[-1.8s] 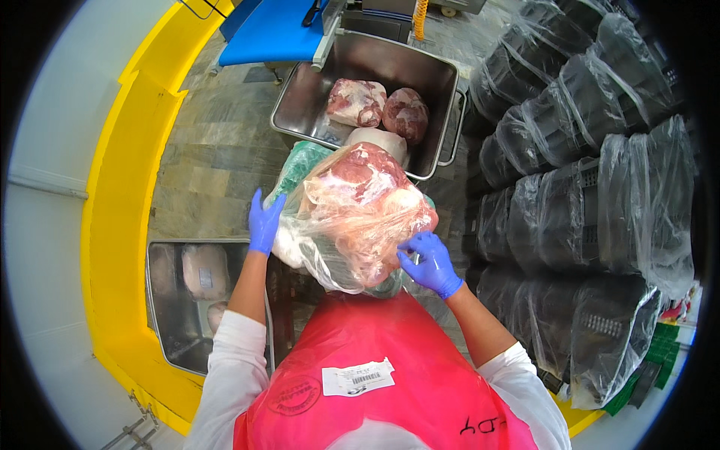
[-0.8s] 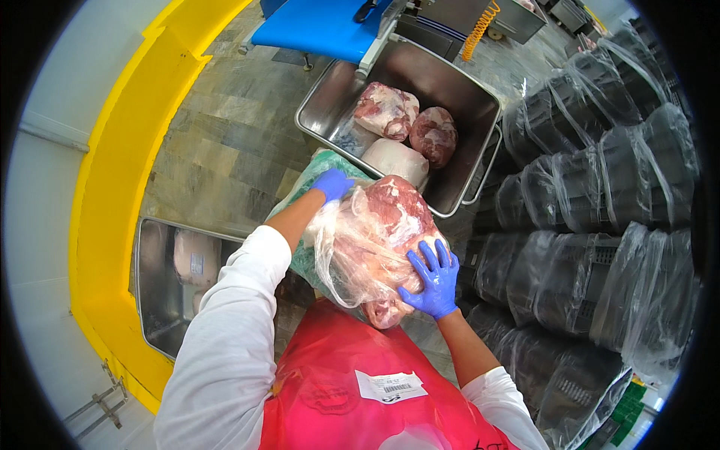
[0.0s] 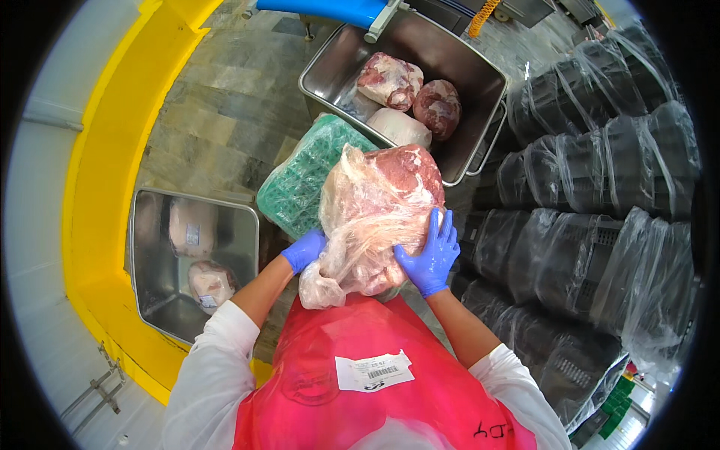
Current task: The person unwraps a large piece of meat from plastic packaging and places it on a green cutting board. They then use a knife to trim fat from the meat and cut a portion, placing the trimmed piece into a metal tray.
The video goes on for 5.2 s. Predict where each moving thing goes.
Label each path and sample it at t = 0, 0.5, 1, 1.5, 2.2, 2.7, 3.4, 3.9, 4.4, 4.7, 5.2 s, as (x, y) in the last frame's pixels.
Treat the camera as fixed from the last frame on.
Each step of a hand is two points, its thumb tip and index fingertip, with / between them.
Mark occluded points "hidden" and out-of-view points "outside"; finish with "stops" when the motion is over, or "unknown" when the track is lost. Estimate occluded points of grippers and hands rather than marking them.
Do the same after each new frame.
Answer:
large piece of raw meat: (388, 216) (374, 222) (377, 216) (367, 211) (370, 231) (372, 213) stops
clear plastic wrap: (343, 242) (338, 244) (345, 233) (309, 290) (363, 206) (348, 198) (352, 206) (356, 195) (363, 194) (379, 199) (369, 205)
left hand: (337, 247)/(341, 241) (330, 243)/(331, 232) (344, 273)/(353, 262) (317, 289)/(331, 265) (345, 163)/(348, 144) (358, 280)/(377, 255) (365, 277)/(364, 260) (336, 244)/(354, 220) (363, 232)/(365, 208) (395, 246)/(394, 230) (366, 240)/(370, 226)
right hand: (397, 247)/(437, 210) (401, 239)/(438, 212) (420, 228)/(419, 228) (408, 224)/(397, 236) (398, 253)/(396, 244) (410, 227)/(403, 226) (360, 275)/(369, 272) (373, 261)/(380, 269) (365, 243)/(383, 229) (387, 241)/(395, 224) (399, 250)/(416, 226)

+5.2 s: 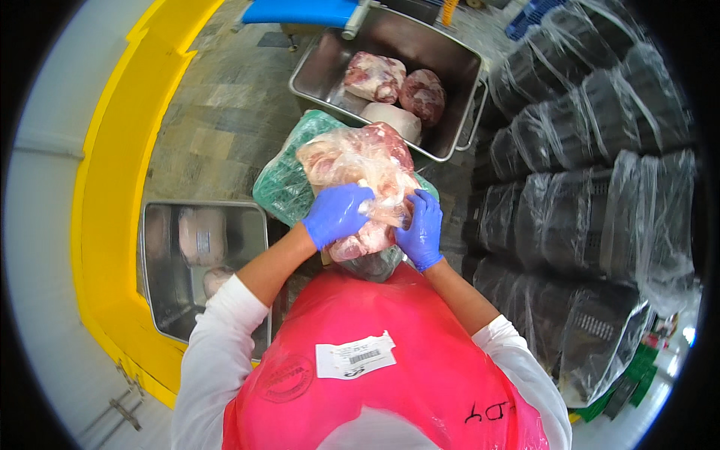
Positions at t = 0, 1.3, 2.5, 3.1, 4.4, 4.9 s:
large piece of raw meat: (366, 186) (380, 190) (370, 190) stops
clear plastic wrap: (366, 180) (345, 174) (341, 176) (342, 165) (339, 180) (339, 181)
left hand: (366, 213)/(368, 199) (351, 252)/(363, 234) (376, 207)/(364, 209) (363, 199)/(359, 178) (350, 189)/(344, 173) (348, 190)/(347, 177)
right hand: (399, 221)/(411, 195) (397, 254)/(403, 241) (400, 231)/(416, 200) (388, 220)/(423, 201) (397, 222)/(423, 203) (408, 223)/(425, 202)

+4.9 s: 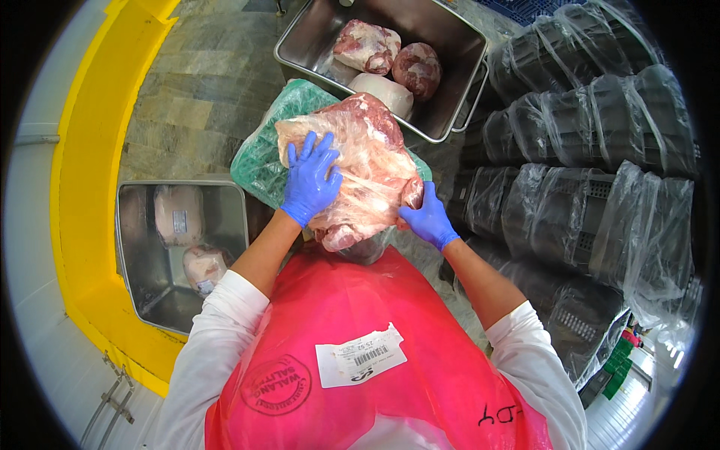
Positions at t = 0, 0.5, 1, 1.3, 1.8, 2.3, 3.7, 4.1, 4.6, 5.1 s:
clear plastic wrap: (326, 160) (327, 157) (325, 164) (325, 160) (327, 161) (320, 162) (339, 170) (308, 155) (309, 150) (318, 151)
left hand: (335, 171)/(335, 156) (335, 171)/(335, 157) (324, 169)/(328, 152) (319, 163)/(325, 140) (319, 162)/(325, 141) (305, 152)/(309, 131) (344, 173)/(342, 163) (368, 162)/(371, 132) (364, 125)/(355, 118) (357, 111)/(350, 102)
right hand: (400, 208)/(418, 186) (398, 201)/(418, 187) (413, 205)/(419, 187) (406, 204)/(415, 186) (411, 198)/(414, 179) (416, 194)/(407, 176) (415, 191)/(416, 181) (406, 184)/(409, 170) stops

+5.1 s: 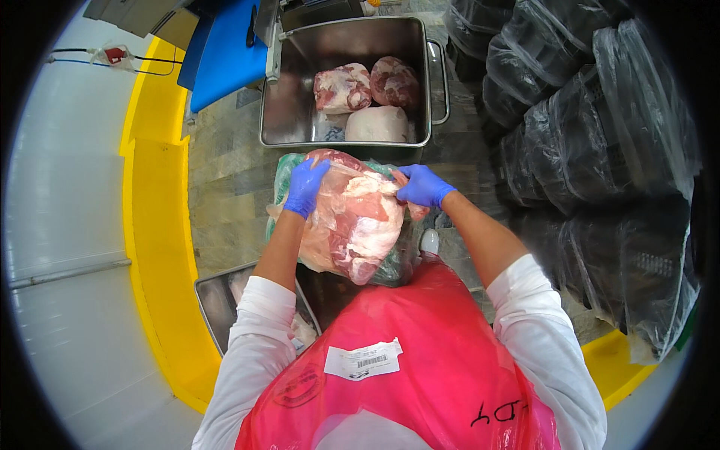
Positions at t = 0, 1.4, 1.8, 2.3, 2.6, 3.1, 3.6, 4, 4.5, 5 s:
left hand: (326, 163)/(323, 157) (318, 184)/(298, 164) (321, 198)/(310, 192) (297, 183)/(300, 190) (285, 186)/(291, 191) (296, 190)/(292, 198) (293, 191)/(287, 200) (289, 193)/(284, 202) (296, 191)/(290, 196) (302, 191)/(299, 197)
right hand: (399, 196)/(397, 184) (400, 200)/(399, 185) (406, 199)/(402, 185) (407, 196)/(404, 182) (409, 196)/(405, 181) (417, 198)/(419, 178) (405, 194)/(399, 183) (403, 196)/(398, 178) (478, 334)/(485, 330) (489, 302)/(494, 299)

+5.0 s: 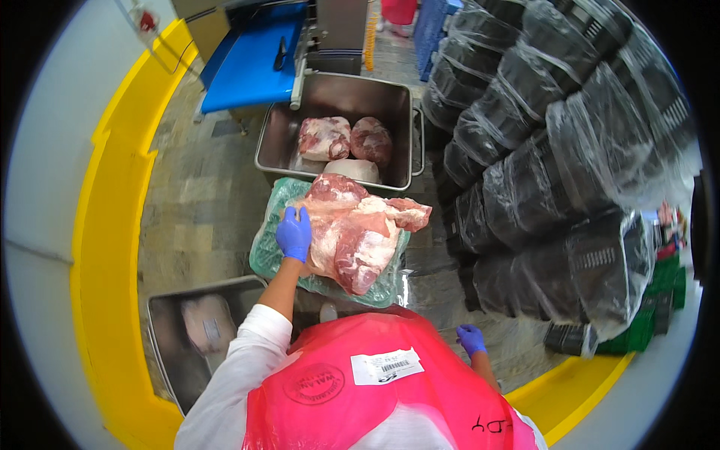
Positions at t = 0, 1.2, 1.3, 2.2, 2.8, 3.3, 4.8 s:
large piece of raw meat: (351, 231) (340, 227) (337, 227) (323, 221) (333, 228) (349, 230) (350, 232)
clear plastic wrap: (318, 227) (304, 237) (302, 238) (297, 238) (302, 241) (313, 230) (316, 243)
black-handled knife: (280, 53) (280, 53) (280, 53) (276, 57) (293, 70) (371, 150) (406, 225)
left hand: (304, 208)/(297, 215) (320, 203)/(313, 207) (321, 203)/(314, 207) (320, 204)/(316, 211) (320, 206)/(316, 213) (310, 200)/(300, 198) (317, 204)/(303, 201)
right hand: (456, 329)/(459, 328) (294, 103)/(295, 99) (289, 99)/(291, 96) (285, 68)/(296, 68) (298, 86)/(306, 84) (408, 186)/(412, 179) (444, 259)/(436, 239)

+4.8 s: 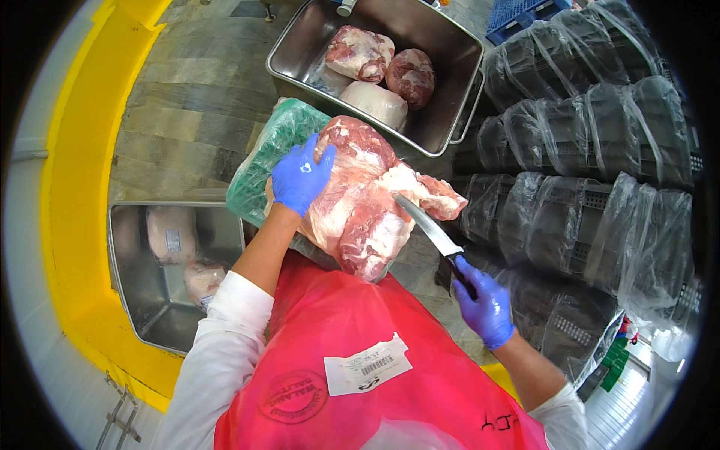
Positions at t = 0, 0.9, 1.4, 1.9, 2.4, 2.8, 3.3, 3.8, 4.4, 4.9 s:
black-handled knife: (436, 236) (450, 263) (421, 232) (418, 246) (430, 271) (408, 251) (412, 253) (452, 261) (430, 246) (420, 247)
left hand: (331, 149)/(314, 137) (310, 137)/(307, 151) (314, 144)/(309, 153) (303, 141)/(301, 155) (303, 140)/(301, 155) (304, 144)/(304, 160) (299, 141)/(298, 155) (296, 143)/(296, 156) (296, 149)/(296, 160) (304, 146)/(298, 127)
right hand: (456, 284)/(459, 261) (477, 306)/(479, 281) (468, 273)/(464, 243) (436, 286)/(441, 268) (474, 312)/(474, 285) (462, 290)/(454, 264) (430, 287)/(432, 269) (485, 303)/(485, 277) (452, 295)/(455, 266) (427, 285)/(433, 265)

